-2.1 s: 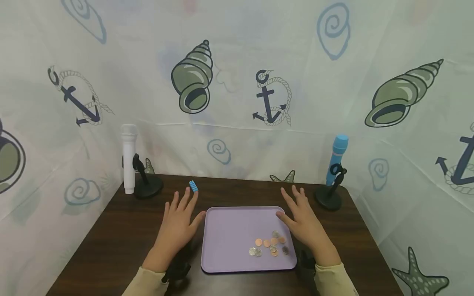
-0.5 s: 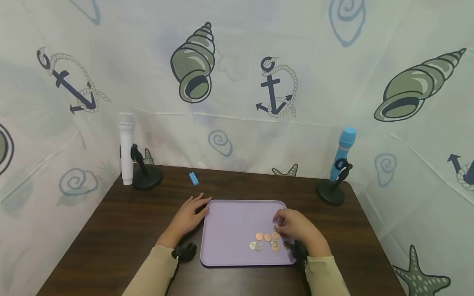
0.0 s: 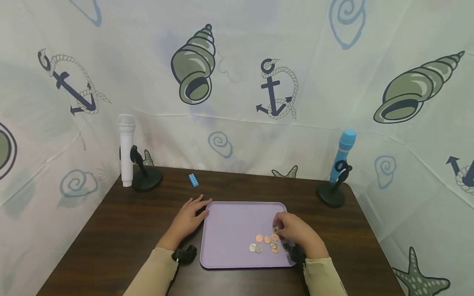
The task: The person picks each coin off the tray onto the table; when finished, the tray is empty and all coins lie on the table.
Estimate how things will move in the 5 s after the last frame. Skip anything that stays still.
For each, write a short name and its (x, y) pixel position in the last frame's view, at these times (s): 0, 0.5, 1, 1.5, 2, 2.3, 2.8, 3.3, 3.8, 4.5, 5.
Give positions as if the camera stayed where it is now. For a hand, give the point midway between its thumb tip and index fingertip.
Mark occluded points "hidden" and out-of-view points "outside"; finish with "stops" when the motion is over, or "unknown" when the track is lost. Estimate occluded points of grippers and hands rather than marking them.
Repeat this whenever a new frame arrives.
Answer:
silver coin: (276, 229) (277, 220) (306, 203) (305, 211) (303, 211) stops
right hand: (270, 230) (271, 219) (301, 204) (300, 209) (298, 210) (296, 209) (300, 205) (285, 216) (280, 242) (280, 247) (278, 242)

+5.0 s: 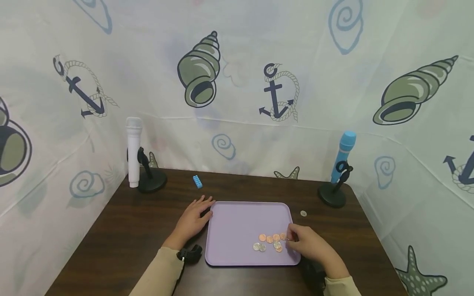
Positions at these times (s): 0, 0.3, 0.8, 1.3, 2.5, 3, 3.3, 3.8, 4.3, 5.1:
silver coin: (287, 239) (297, 217) (318, 210) (316, 213) (310, 215) stops
copper coin: (283, 237) (283, 237) (283, 237) (283, 237) (283, 237) (283, 237) (283, 237) (282, 237) (283, 237) (327, 211)
right hand: (282, 241) (289, 218) (312, 209) (308, 212) (309, 211) (288, 219) (277, 239) (275, 237) (277, 235) (321, 210)

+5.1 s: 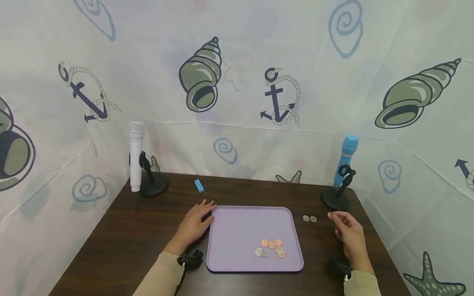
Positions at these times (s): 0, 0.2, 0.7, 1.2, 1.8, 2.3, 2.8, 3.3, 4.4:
copper coin: (330, 215) (328, 216) (326, 221) (323, 220) stops
silver coin: (279, 251) (279, 251) (279, 251) (279, 251) (279, 251) (279, 251) (279, 251) (279, 250) (284, 231)
right hand: (324, 214) (323, 215) (319, 220) (316, 221) (313, 220) (314, 219) (286, 232) (273, 250) (278, 232)

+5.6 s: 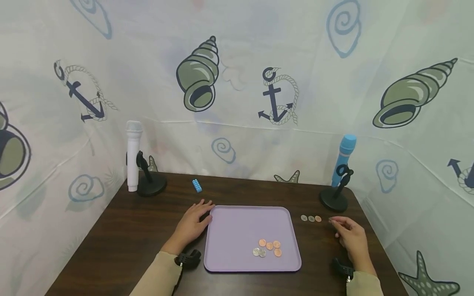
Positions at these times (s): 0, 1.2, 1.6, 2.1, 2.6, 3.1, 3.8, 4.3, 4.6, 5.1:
copper coin: (276, 244) (276, 244) (276, 244) (276, 244) (276, 244) (276, 244) (276, 243) (277, 243) (279, 244) (281, 236)
right hand: (324, 219) (324, 220) (322, 219) (322, 219) (321, 215) (282, 236) (268, 245) (271, 245) (274, 245) (275, 236)

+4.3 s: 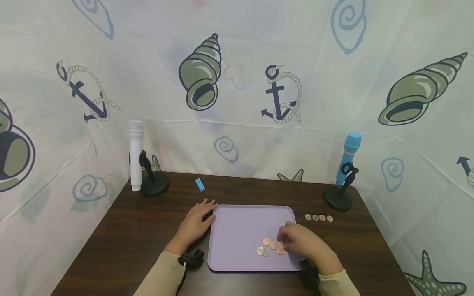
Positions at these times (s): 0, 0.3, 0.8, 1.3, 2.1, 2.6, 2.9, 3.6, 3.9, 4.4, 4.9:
copper coin: (281, 243) (283, 244) (285, 235) (317, 216) (341, 216) (340, 220) stops
right hand: (275, 245) (278, 245) (279, 235) (310, 214) (335, 215) (332, 219) (331, 219) (336, 214) (330, 205) (280, 216) (272, 249)

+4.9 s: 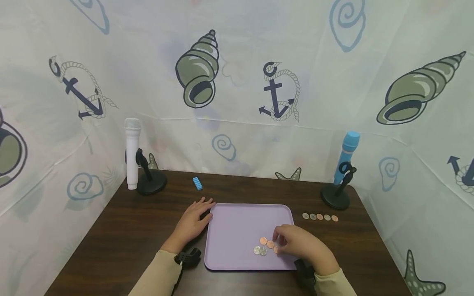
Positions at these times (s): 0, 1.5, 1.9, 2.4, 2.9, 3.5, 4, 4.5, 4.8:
copper coin: (277, 249) (290, 229) (307, 225) (308, 226) stops
right hand: (270, 247) (285, 229) (302, 223) (303, 226) (301, 226) (301, 225) (275, 228) (260, 251) (262, 252)

